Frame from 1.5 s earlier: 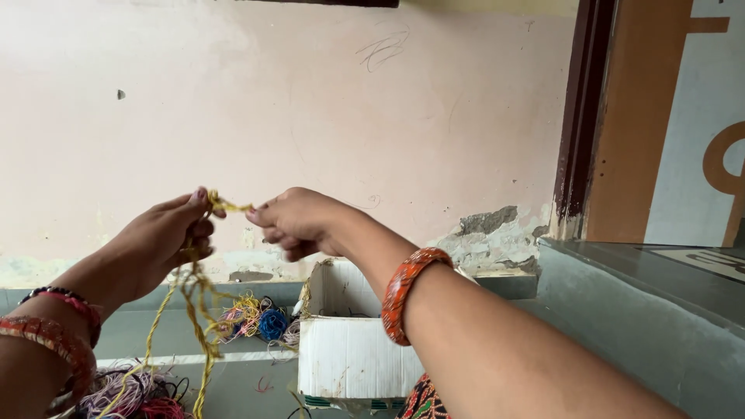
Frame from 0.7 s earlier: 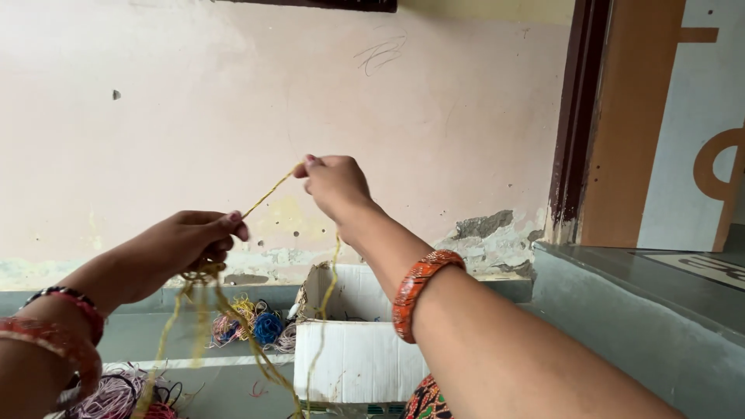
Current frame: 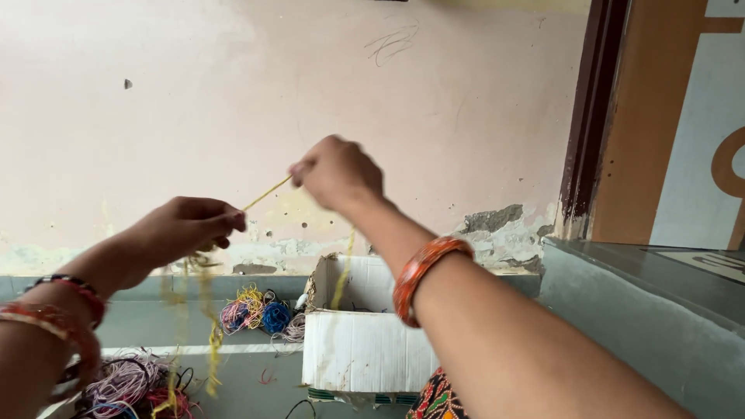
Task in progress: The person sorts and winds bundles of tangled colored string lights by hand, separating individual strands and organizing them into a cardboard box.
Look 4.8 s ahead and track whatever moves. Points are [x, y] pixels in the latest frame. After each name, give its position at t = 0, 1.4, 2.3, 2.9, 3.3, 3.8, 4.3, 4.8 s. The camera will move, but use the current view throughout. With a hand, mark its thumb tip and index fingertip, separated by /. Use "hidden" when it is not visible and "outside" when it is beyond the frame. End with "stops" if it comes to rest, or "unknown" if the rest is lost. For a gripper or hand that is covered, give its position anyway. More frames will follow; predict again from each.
yellow string: [200, 263] [197, 264] [270, 228] [264, 205] [266, 203] [245, 223] [218, 222] [253, 259]
left hand: [240, 215]/[244, 232] [248, 221]/[246, 242] [246, 207]/[256, 220] [206, 200]/[208, 248] [201, 230]/[183, 260] [257, 234]/[260, 242] [247, 228]/[217, 259] [233, 230]/[227, 203]
right hand: [293, 168]/[296, 184] [297, 201]/[295, 208] [275, 192]/[274, 207] [304, 179]/[299, 204] [306, 173]/[297, 196] [284, 189]/[281, 210] [247, 205]/[245, 230] [261, 208]/[264, 227]

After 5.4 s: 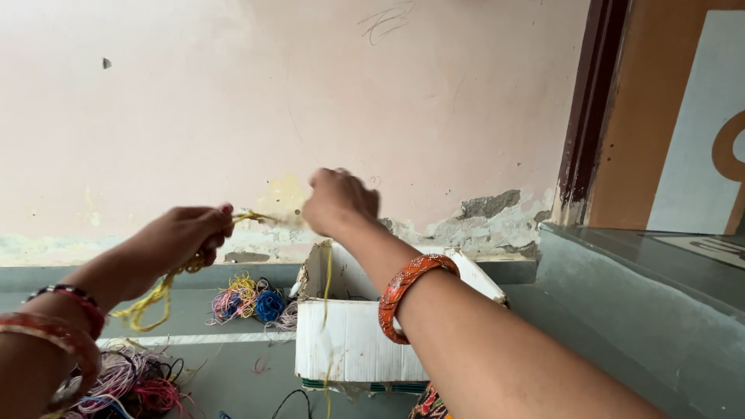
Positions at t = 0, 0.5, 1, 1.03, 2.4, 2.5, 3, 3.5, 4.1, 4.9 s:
yellow string: [239, 218] [292, 194] [319, 258] [320, 259] [227, 262] [230, 260] [299, 222] [292, 231] [365, 365] outside
left hand: [229, 209]/[227, 245] [234, 248]/[218, 272] [208, 213]/[210, 238] [201, 212]/[198, 241] [141, 203]/[139, 232] [147, 198]/[146, 230] [236, 129]/[227, 167] [272, 166]/[276, 181] [260, 218]/[266, 230] [291, 230]/[280, 240]
right hand: [312, 201]/[311, 195] [320, 174]/[318, 179] [252, 188]/[262, 208] [258, 186]/[267, 207] [149, 186]/[151, 226] [152, 181]/[154, 222] [236, 110]/[234, 155] [259, 131]/[262, 190] [261, 192]/[268, 236] [317, 245]/[309, 246]

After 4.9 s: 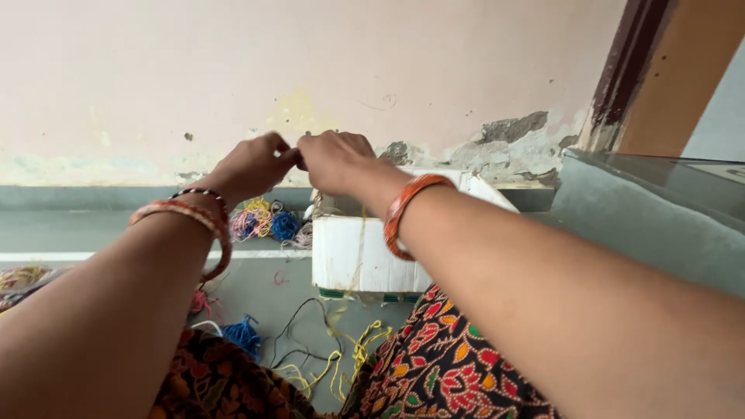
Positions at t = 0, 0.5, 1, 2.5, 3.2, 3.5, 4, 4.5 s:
yellow string: [355, 349] [334, 356] [355, 338] [363, 345] [366, 344] [351, 352] [356, 360] [359, 355]
left hand: [292, 152]/[281, 164] [286, 143]/[293, 146] [291, 167]/[287, 176] [198, 151]/[215, 170] [257, 226]/[279, 224] [274, 227]/[282, 215] [279, 240]/[290, 242] [308, 275]/[298, 289]
right hand: [319, 167]/[311, 169] [313, 169]/[306, 146] [307, 183]/[301, 151] [326, 133]/[322, 155] [308, 243]/[300, 259] [295, 294]/[301, 299] [293, 294]/[293, 304] [303, 317]/[316, 312]

